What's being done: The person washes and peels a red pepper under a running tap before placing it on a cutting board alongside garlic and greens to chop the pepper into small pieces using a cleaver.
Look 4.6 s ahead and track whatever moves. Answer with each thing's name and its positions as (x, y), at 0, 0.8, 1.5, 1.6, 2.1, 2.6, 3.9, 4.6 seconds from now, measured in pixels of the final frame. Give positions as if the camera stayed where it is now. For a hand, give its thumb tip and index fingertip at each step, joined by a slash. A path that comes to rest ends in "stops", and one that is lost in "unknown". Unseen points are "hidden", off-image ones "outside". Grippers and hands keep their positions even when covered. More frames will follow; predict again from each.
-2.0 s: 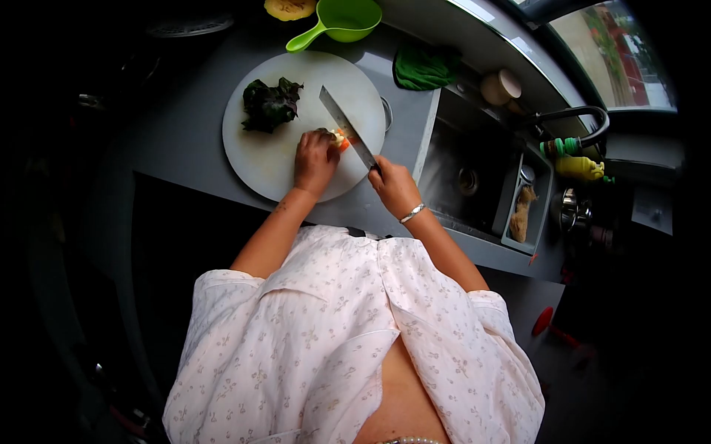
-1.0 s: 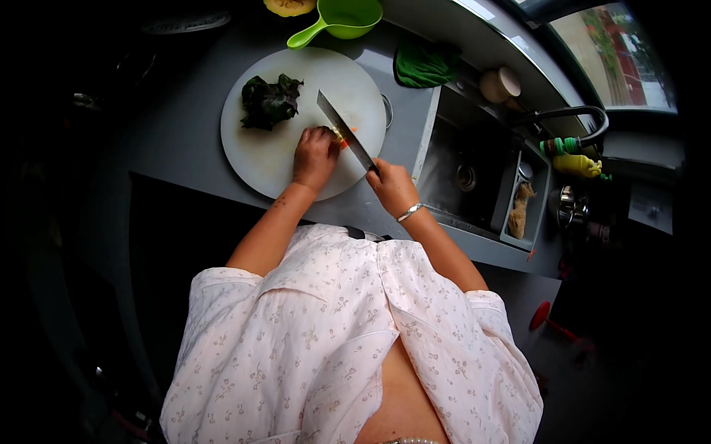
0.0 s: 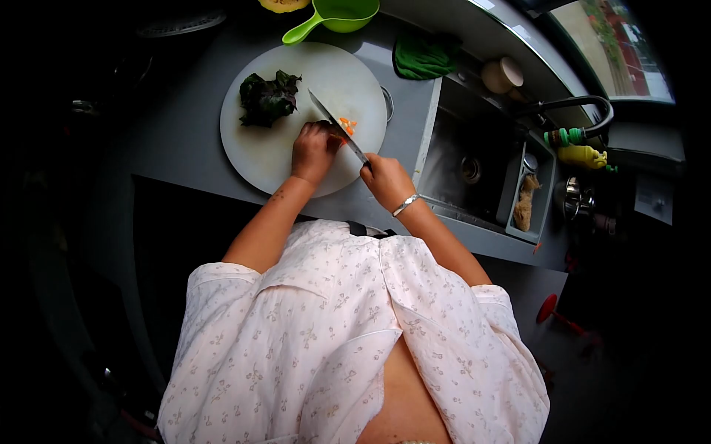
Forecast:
steel cleaver: (339, 128) (339, 128) (337, 117) (336, 120) (329, 125) (334, 118) (344, 106) (349, 121)
right hand: (365, 168)/(365, 163) (365, 172)/(366, 168) (364, 163)/(363, 159) (366, 166)/(365, 163) (358, 165)/(359, 165) (363, 160)/(365, 155) (373, 148)/(375, 149) (378, 166)/(375, 161)

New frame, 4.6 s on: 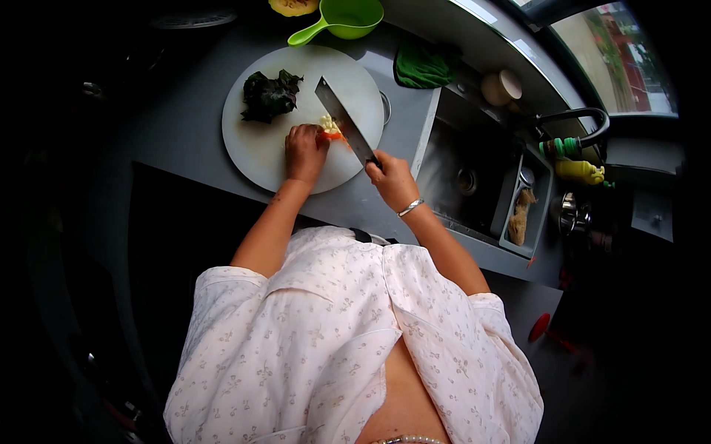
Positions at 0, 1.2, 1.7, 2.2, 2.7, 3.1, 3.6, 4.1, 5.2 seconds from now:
steel cleaver: (344, 121) (332, 123) (335, 116) (329, 122) (331, 115) (326, 120) (325, 119) (320, 115) (331, 110)
red pepper: (332, 135) (329, 132) (327, 132) (329, 132) (327, 132) (341, 133) (341, 132) (340, 133) (347, 127)
right hand: (371, 165)/(368, 162) (351, 166)/(353, 163) (349, 159)/(352, 162) (344, 164)/(348, 165) (346, 162)/(349, 161) (340, 164)/(344, 166) (341, 163)/(344, 161) (334, 157)/(339, 158) (342, 154)/(344, 155)

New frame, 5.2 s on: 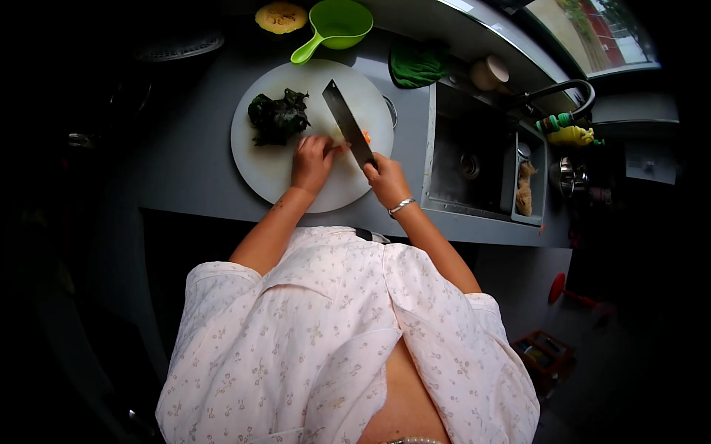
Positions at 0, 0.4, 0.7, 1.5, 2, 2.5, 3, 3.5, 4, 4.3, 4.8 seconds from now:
steel cleaver: (347, 123) (345, 135) (340, 127) (337, 130) (337, 134) (341, 122) (335, 134) (342, 126) (332, 136) (340, 131) (332, 140)
pale garlic pieces: (337, 134) (357, 134) (355, 132) (348, 129) (348, 128) (357, 133) (346, 128) (357, 132) (351, 129) stops
right hand: (366, 165)/(367, 166) (368, 177)/(369, 177) (360, 169)/(364, 169) (357, 170)/(362, 171) (360, 176)/(362, 177) (356, 163)/(357, 162) (354, 175)/(358, 177) (361, 171)/(361, 171) (352, 178)/(355, 179) (362, 172)/(362, 173) (351, 180)/(354, 181)

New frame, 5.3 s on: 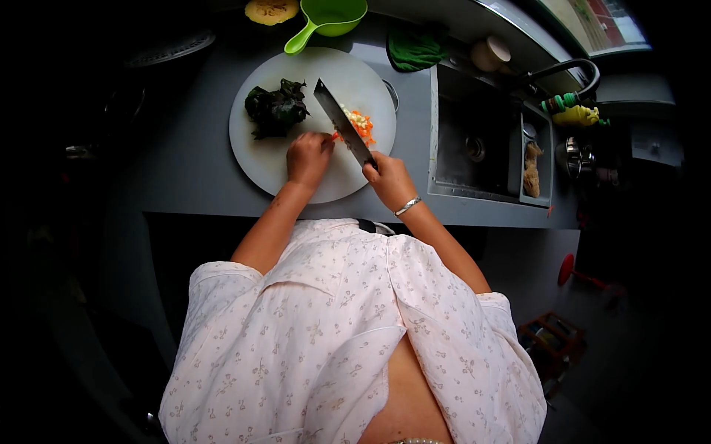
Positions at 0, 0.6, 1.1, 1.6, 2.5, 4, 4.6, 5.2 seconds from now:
steel cleaver: (342, 123) (340, 117) (328, 122) (333, 133) (359, 122) (357, 126) (352, 122) (362, 137)
red pepper: (363, 131) (363, 129) (358, 133) (356, 131) (356, 131) (356, 131) (356, 131) (359, 116)
left hand: (330, 141)/(329, 140) (328, 142)/(326, 142) (325, 143)/(326, 142) (297, 126)/(299, 116) (325, 64)/(327, 65) (318, 81)/(317, 82) (308, 81)/(307, 82) (345, 131)/(347, 127)
right hand: (367, 166)/(369, 166) (363, 161)/(366, 162) (351, 164)/(357, 166) (359, 173)/(363, 175) (397, 142)/(392, 135) (396, 135)/(392, 130) (390, 129)/(387, 126) (400, 146)/(394, 129)

